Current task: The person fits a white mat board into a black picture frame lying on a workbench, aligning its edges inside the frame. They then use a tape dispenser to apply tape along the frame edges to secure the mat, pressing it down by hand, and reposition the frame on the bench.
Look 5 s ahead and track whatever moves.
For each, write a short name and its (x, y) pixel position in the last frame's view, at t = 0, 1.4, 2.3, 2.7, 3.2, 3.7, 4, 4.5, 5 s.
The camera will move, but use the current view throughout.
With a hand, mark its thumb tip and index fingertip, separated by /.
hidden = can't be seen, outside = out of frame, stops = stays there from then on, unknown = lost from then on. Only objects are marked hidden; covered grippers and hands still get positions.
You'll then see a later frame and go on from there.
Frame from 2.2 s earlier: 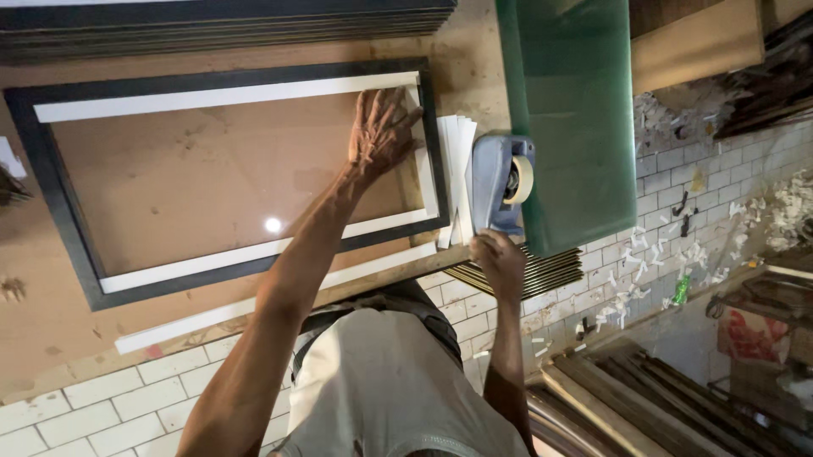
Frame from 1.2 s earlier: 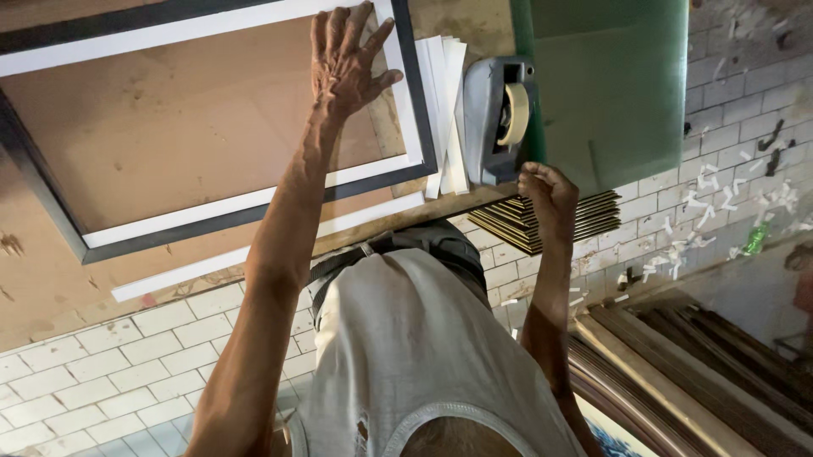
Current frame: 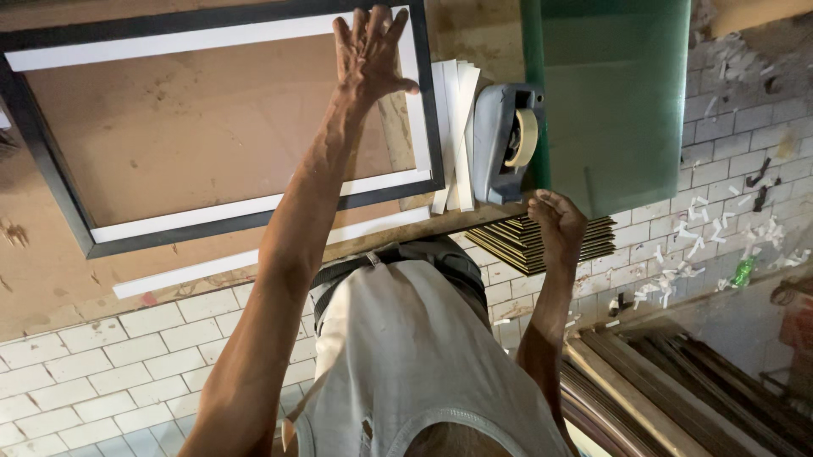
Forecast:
left hand: (420, 98)/(407, 4) (422, 91)/(413, 35) (433, 144)/(438, 117) (421, 171)/(436, 128) (423, 179)/(445, 140) (424, 175)/(434, 123) stops
right hand: (535, 202)/(540, 192) (462, 192)/(465, 173) (443, 189)/(427, 165) (439, 195)/(430, 167) (469, 241)/(470, 225) (469, 240)/(469, 221) (470, 241)/(472, 223) (470, 242)/(471, 227) (543, 212)/(539, 205)

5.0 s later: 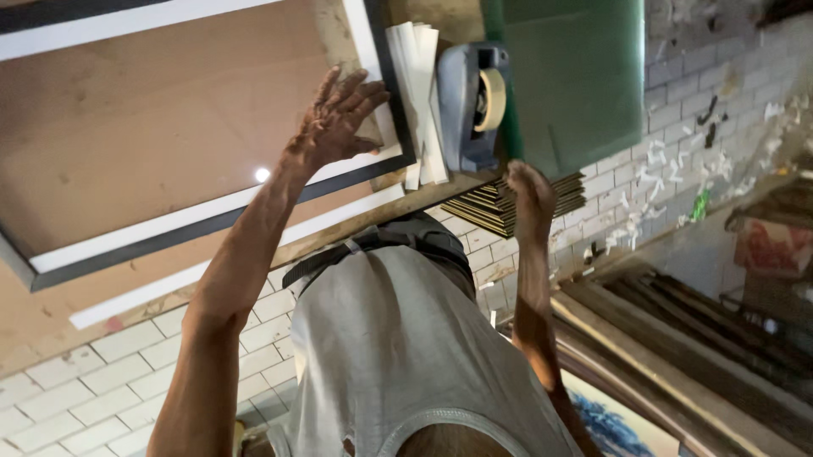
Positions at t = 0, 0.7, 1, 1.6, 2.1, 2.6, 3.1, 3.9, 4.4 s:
short white mat strip: (370, 63) (373, 64) (372, 69) (373, 74) (380, 61) (375, 55) (372, 63) (373, 56) (369, 45)
left hand: (388, 156)/(393, 90) (389, 156)/(397, 89) (382, 155)/(392, 93) (380, 156)/(389, 96) (396, 148)/(404, 83) (399, 135)/(405, 66) (391, 151)/(398, 95) (395, 147)/(398, 92) (401, 132)/(413, 107)
right hand: (515, 173)/(510, 166) (493, 154)/(490, 152) (489, 180)/(485, 174) (483, 176)/(484, 173) (483, 156)/(491, 149) (489, 174)/(492, 172) (427, 161)/(429, 152) (403, 157)/(404, 134) (416, 153)/(425, 133)

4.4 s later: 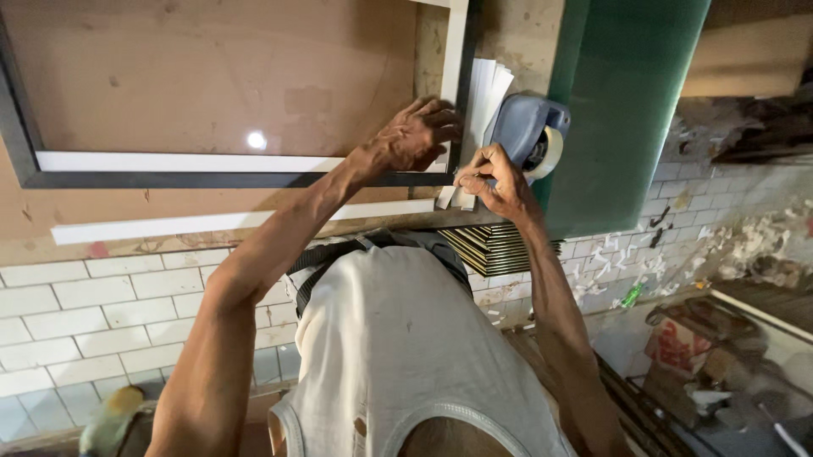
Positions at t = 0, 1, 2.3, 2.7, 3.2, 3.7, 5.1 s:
short white mat strip: (452, 70) (518, 85) (469, 57) (452, 82) stops
left hand: (449, 155)/(467, 137) (458, 173)/(452, 171) (462, 113)/(449, 119) (435, 100)/(424, 78) (455, 91)/(452, 34) (446, 76)/(454, 32) (455, 93)/(463, 19)
right hand: (464, 180)/(476, 165) (467, 186)/(464, 177) (483, 172)/(537, 140) (448, 151)/(496, 120) (440, 151)/(489, 118) (432, 153)/(458, 114) (454, 184)/(483, 157)

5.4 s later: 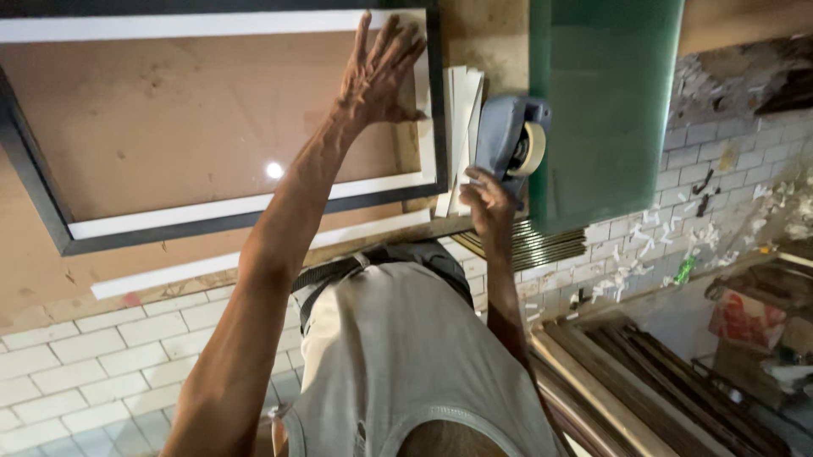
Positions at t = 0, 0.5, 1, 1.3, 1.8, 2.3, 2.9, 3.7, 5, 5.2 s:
short white mat strip: (423, 99) (427, 99) (428, 97) (429, 96) (427, 96) (429, 96) (433, 112) (428, 128) stops
left hand: (432, 124)/(429, 30) (441, 140)/(432, 34) (435, 139)/(445, 49) (435, 131)/(448, 85) (435, 126)/(438, 116) (428, 126)/(436, 120) (428, 143)/(440, 122) (421, 151)/(428, 131) (427, 165)/(428, 136) (428, 164)/(428, 137)
right hand: (464, 191)/(470, 170) (451, 190)/(448, 179) (443, 187)/(443, 183) (426, 196)/(423, 189) (433, 190)/(429, 182) (449, 193)/(446, 190) (458, 225)/(459, 215) (445, 230)/(446, 221) (435, 219)/(439, 211) (432, 234)/(438, 224)

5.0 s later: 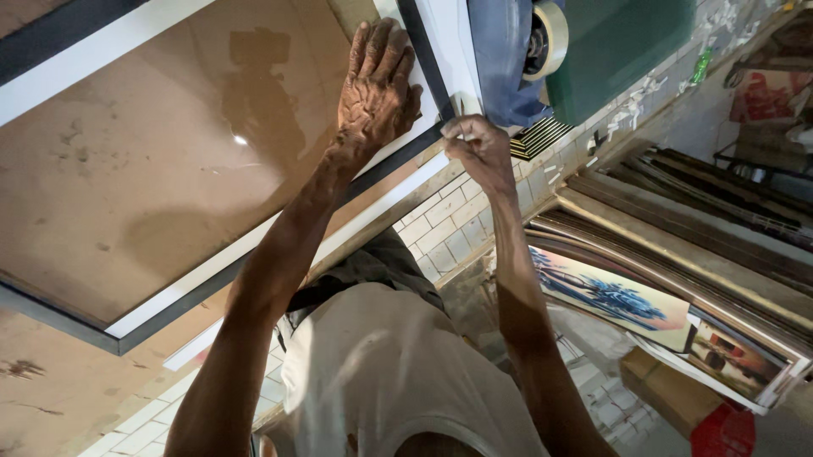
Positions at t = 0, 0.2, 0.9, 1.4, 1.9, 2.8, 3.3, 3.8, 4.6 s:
short white mat strip: (399, 33) (397, 33) (394, 34) (394, 32) (396, 32) (394, 30) (395, 30) (393, 22) (388, 17)
right hand: (448, 145)/(449, 134) (451, 165)/(455, 152) (463, 145)/(466, 139) (441, 121)/(448, 113) (439, 117)/(447, 111) (439, 113)/(480, 84) (434, 113)/(474, 92) (428, 156)/(441, 118) (428, 168)/(440, 109)

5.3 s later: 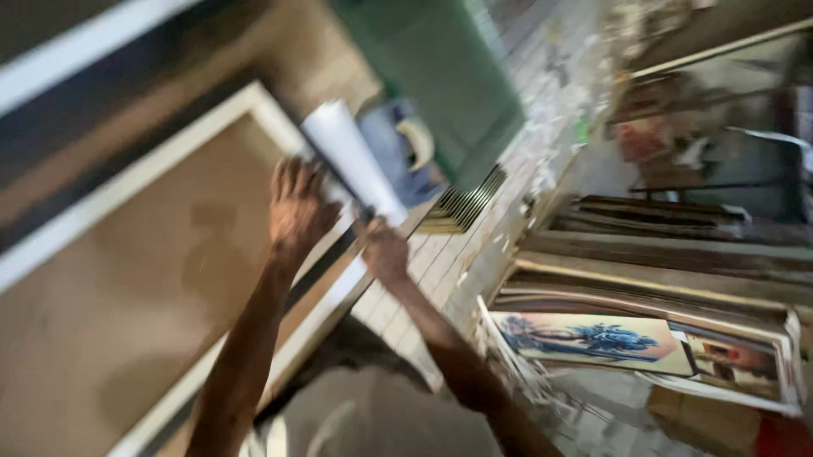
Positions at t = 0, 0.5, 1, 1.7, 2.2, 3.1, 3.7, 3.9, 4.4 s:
left hand: (340, 207)/(322, 168) (342, 195)/(319, 164) (345, 190)/(321, 155) (336, 193)/(311, 157) (319, 204)/(298, 172) (332, 199)/(309, 167) (332, 197)/(310, 164) (334, 192)/(312, 155) (409, 200)/(423, 175)
right hand: (358, 228)/(372, 226) (356, 235)/(346, 200) (357, 227)/(349, 194) (453, 189)/(449, 176) (425, 180)/(410, 176) (421, 200)/(420, 200) (419, 190)/(421, 179) (417, 192)/(415, 194) (420, 191)/(419, 184)

